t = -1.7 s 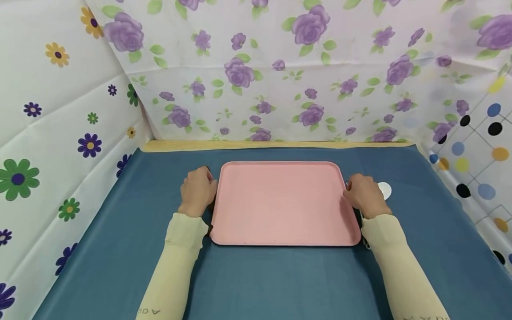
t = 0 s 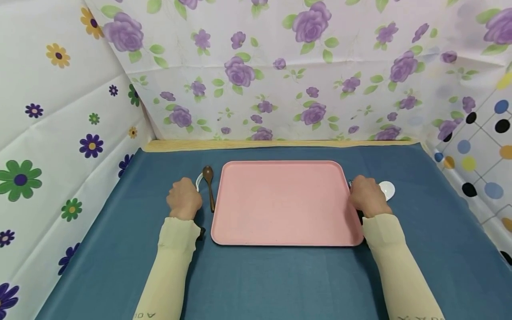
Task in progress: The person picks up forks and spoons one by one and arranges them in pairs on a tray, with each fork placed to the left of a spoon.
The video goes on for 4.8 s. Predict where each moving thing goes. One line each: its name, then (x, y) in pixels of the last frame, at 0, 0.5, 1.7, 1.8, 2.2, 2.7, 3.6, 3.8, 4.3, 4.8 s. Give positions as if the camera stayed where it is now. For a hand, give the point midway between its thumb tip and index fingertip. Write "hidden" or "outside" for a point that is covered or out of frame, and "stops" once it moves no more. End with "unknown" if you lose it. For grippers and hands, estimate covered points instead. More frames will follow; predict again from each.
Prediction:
white plastic fork: (198, 186) (195, 187) (199, 185) (199, 185) (205, 187) (214, 184) (225, 186) (227, 187) stops
left hand: (193, 196) (189, 196) (195, 191) (196, 191) (202, 190) (209, 187) (222, 190) (225, 190) stops

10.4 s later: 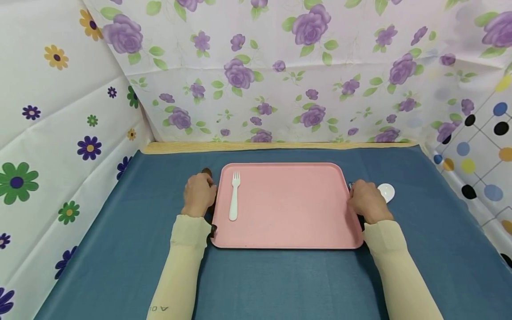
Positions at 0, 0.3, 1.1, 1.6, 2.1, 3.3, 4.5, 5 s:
brown wooden spoon: (207, 173) (206, 176) (207, 179) (209, 180) (212, 177) (228, 175) (243, 182) (246, 184)
left hand: (212, 184) (211, 190) (205, 193) (206, 193) (209, 190) (226, 185) (239, 188) (242, 190)

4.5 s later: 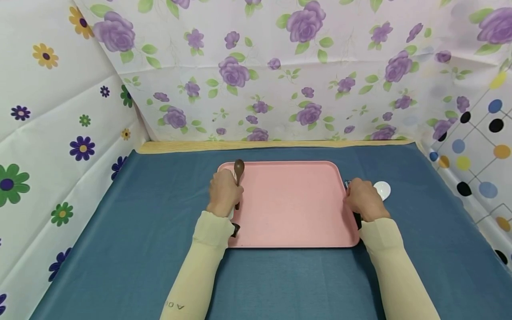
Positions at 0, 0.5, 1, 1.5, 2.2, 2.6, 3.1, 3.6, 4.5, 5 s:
brown wooden spoon: (238, 181) (242, 183) (244, 185) (246, 187) (247, 189) (248, 190) stops
left hand: (235, 188) (238, 189) (240, 191) (243, 192) (244, 194) (244, 194) (245, 194) (238, 189) (229, 193) (228, 194)

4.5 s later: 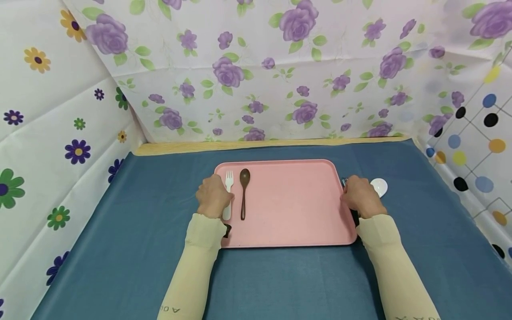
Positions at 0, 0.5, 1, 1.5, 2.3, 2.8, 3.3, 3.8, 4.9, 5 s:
silver metal fork: hidden hidden hidden hidden hidden hidden (348, 182) (353, 187) (358, 190) (358, 190)
left hand: (226, 194) (225, 195) (224, 195) (224, 195) (216, 188) (210, 193) (205, 200) stops
right hand: (339, 199) (338, 198) (339, 198) (339, 199) (338, 198) (338, 198) (341, 194) (349, 200) (359, 197) (359, 198)

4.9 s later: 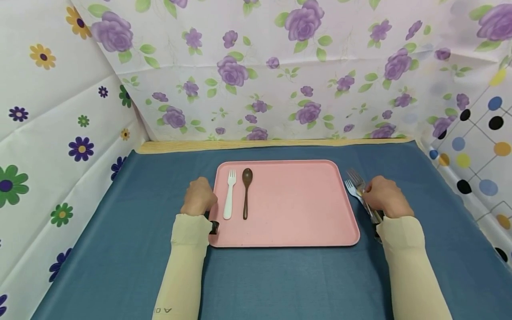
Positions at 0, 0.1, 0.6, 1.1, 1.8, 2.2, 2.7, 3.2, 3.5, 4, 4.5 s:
light blue plastic fork: (360, 199) (360, 199) (360, 199) (360, 199) (360, 199) (354, 201) stops

